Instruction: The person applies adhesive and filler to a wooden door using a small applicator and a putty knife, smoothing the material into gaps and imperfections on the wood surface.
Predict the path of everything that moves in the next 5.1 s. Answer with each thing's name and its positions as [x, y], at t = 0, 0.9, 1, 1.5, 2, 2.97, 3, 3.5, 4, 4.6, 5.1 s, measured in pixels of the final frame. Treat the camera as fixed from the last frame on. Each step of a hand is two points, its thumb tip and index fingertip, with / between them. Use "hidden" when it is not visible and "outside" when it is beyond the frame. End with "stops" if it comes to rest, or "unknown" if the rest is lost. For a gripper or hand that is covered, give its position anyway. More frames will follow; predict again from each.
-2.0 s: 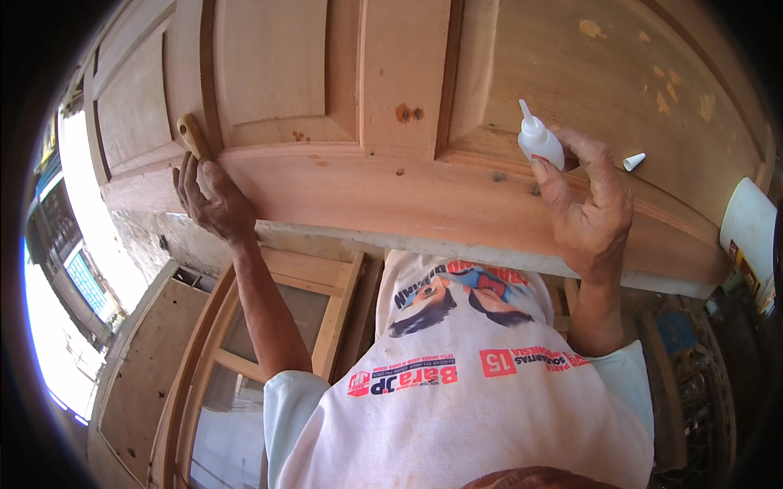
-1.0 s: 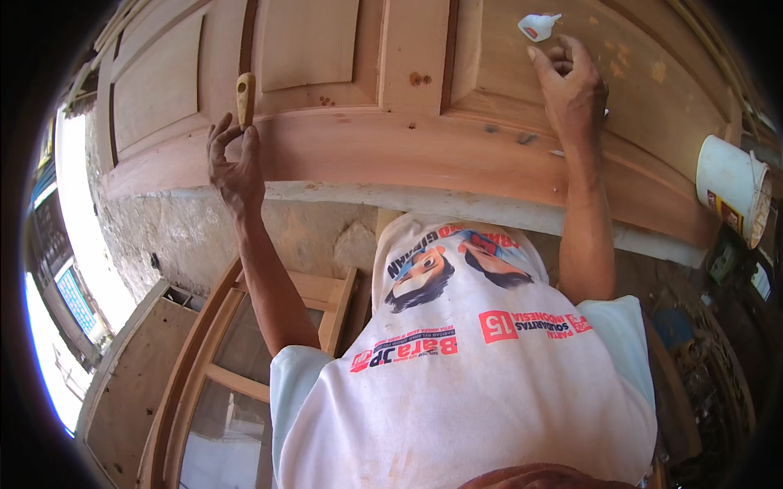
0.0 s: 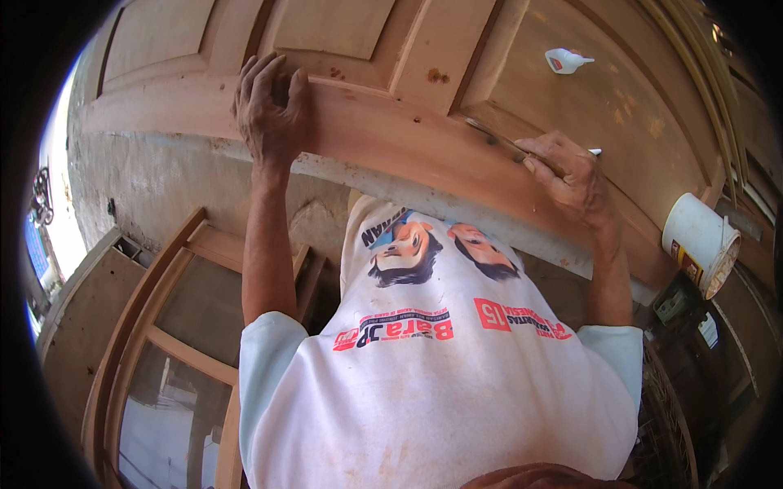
wooden-handled putty knife: [511, 144] [507, 140] [507, 141] [509, 114] [495, 136] [485, 129] stops
left hand: [302, 73]/[283, 58] [301, 76]/[289, 63] [304, 75]/[291, 62] stops
right hand: [535, 159]/[524, 145] [531, 150]/[519, 135] [530, 151]/[518, 134] [520, 132]/[513, 119] [512, 149]/[503, 138] [496, 140]/[496, 123] [496, 140]/[497, 123] [499, 137]/[501, 123] [499, 138]/[499, 126] [496, 141]/[497, 129] [492, 143]/[494, 135]

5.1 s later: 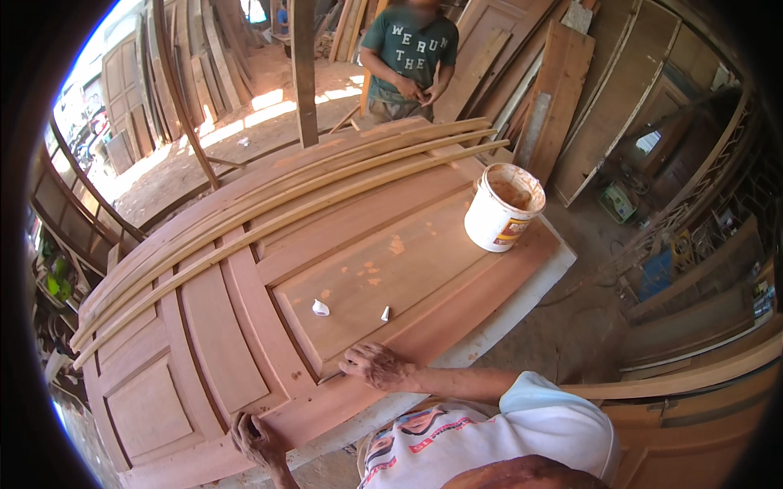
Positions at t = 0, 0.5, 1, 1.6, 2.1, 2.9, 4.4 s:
left hand: [253, 421]/[248, 418] [253, 424]/[248, 422] [253, 423]/[250, 421] [253, 423]/[251, 421] [251, 421]/[249, 420] [249, 420]/[247, 419] [244, 402]/[242, 406]
right hand: [354, 371]/[351, 367] [353, 376]/[350, 372] [354, 377]/[355, 374] [349, 374]/[353, 370] [345, 371]/[350, 367] [343, 376]/[350, 366] outside

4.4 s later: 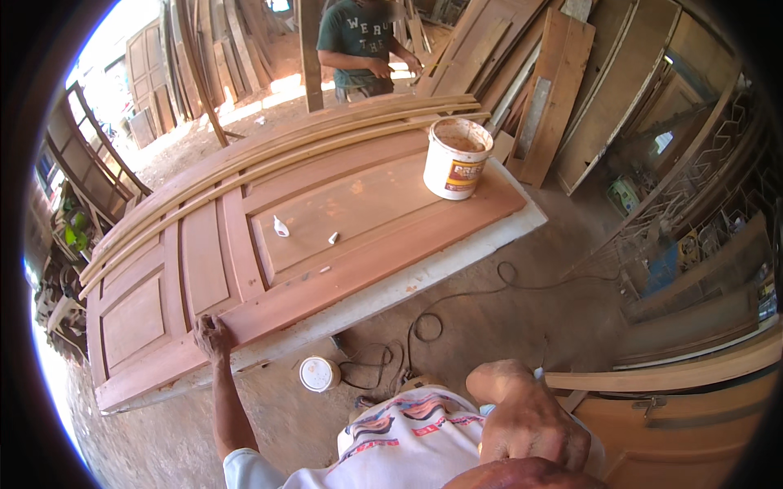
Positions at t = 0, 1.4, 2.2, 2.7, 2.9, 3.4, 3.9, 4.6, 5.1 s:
wooden-handled putty knife: hidden [605, 364] [576, 364] [597, 365] [567, 362] [565, 358] [566, 362] [423, 324] [717, 223]
right hand: [554, 483]/[530, 481] [633, 400]/[613, 400] [612, 401]/[592, 397] [607, 387]/[585, 383] [606, 386]/[584, 382] [598, 389]/[576, 383] [595, 389]/[573, 381] [426, 333]/[427, 331] [716, 204]/[710, 207]

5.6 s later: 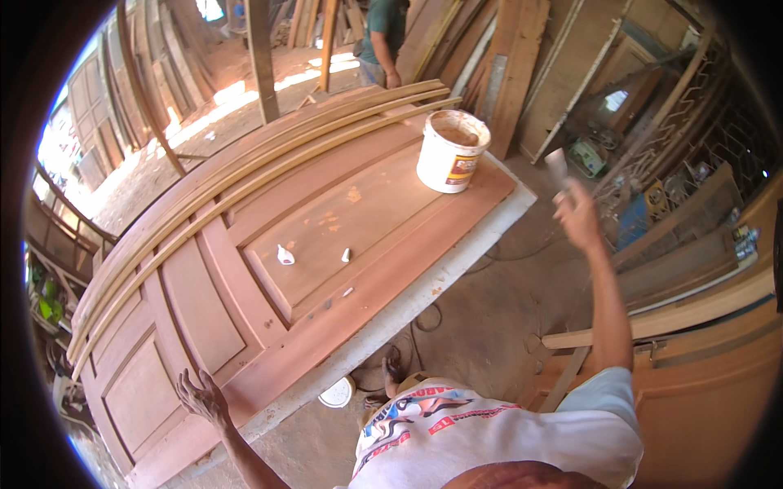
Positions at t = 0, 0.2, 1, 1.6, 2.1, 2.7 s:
wooden-handled putty knife: [563, 178] [456, 241] [432, 260] stops
left hand: [201, 373]/[185, 370] [185, 384]/[171, 385] [182, 397]/[177, 402] stops
right hand: [566, 198]/[564, 185] [467, 259]/[464, 243] [423, 271]/[425, 269] stops

